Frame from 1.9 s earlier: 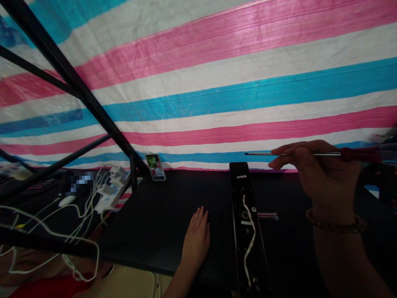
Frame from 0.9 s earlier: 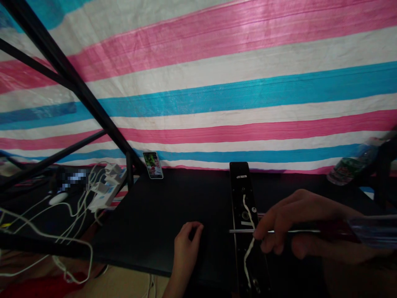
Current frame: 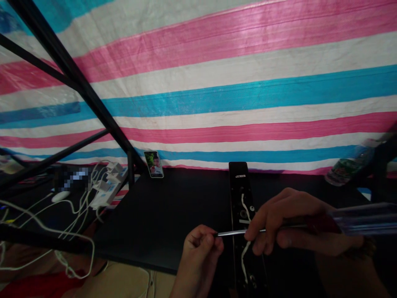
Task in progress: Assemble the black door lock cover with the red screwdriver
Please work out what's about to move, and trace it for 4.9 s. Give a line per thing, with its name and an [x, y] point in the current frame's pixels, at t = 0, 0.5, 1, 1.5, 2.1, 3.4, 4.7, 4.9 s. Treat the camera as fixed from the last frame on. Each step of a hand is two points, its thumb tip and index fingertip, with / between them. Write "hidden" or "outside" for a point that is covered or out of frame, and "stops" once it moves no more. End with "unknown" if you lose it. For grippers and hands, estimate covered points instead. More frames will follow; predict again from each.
red-handled screwdriver: [310, 224] [317, 235] [309, 239] [299, 228] [302, 203] [301, 239] [245, 181] [242, 184]
small dark screw: [215, 235] [213, 230] [213, 223] [211, 221] [216, 225] [209, 205] hidden hidden
left hand: [213, 234]/[212, 235] [207, 229]/[208, 228] [211, 220]/[210, 222] [210, 221]/[210, 223] [211, 222]/[214, 229] [209, 203]/[213, 204] [242, 222]/[236, 210] [242, 222]/[236, 210]
right hand: [282, 255]/[266, 259] [284, 264]/[266, 262] [269, 258]/[256, 260] [260, 245]/[245, 245] [265, 221]/[251, 222] [273, 266]/[230, 222] [232, 189]/[235, 199] [231, 190]/[236, 202]

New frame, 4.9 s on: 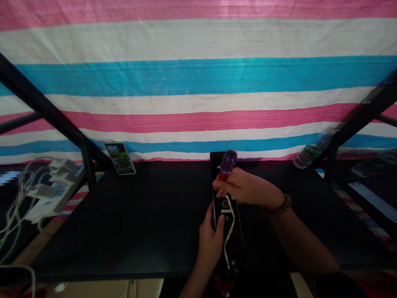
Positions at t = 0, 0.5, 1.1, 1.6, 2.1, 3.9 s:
red-handled screwdriver: [223, 176] [218, 182] [218, 181] [213, 190] [214, 181] hidden
left hand: [223, 214]/[217, 202] [220, 214]/[216, 203] [216, 203]/[214, 194] [214, 201]/[217, 197] [214, 200]/[216, 197] unknown
right hand: [212, 185]/[217, 196] [209, 192]/[214, 199] [211, 195]/[215, 202] [212, 199]/[213, 204] [210, 193]/[214, 199] unknown

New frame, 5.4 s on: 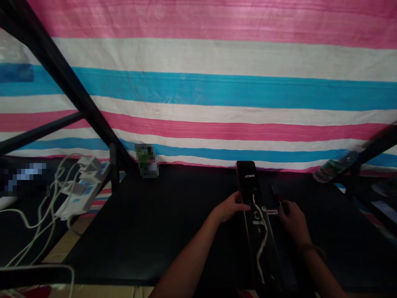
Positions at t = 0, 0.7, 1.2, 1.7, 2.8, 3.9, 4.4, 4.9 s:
black door lock cover: [258, 223] [258, 225] [254, 216] [254, 218] [251, 209] [252, 216] stops
left hand: [251, 214]/[251, 198] [250, 215]/[252, 199] [247, 216]/[250, 200] [239, 177]/[247, 184] [233, 165]/[246, 169] stops
right hand: [279, 208]/[279, 205] [286, 196]/[286, 194] [254, 172]/[238, 177] [254, 172]/[240, 177] [253, 170]/[244, 169] [251, 172]/[243, 176] [252, 172]/[245, 173] [253, 174]/[247, 172]

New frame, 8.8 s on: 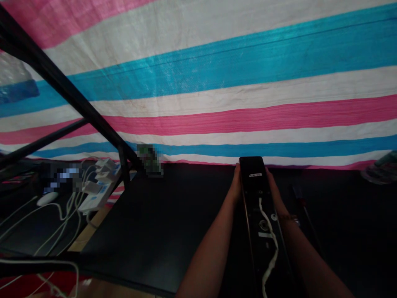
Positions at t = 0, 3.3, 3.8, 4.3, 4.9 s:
right hand: [266, 170]/[256, 166] [265, 165]/[252, 168] [265, 165]/[253, 169] [264, 166]/[251, 171] [270, 170]/[257, 178]

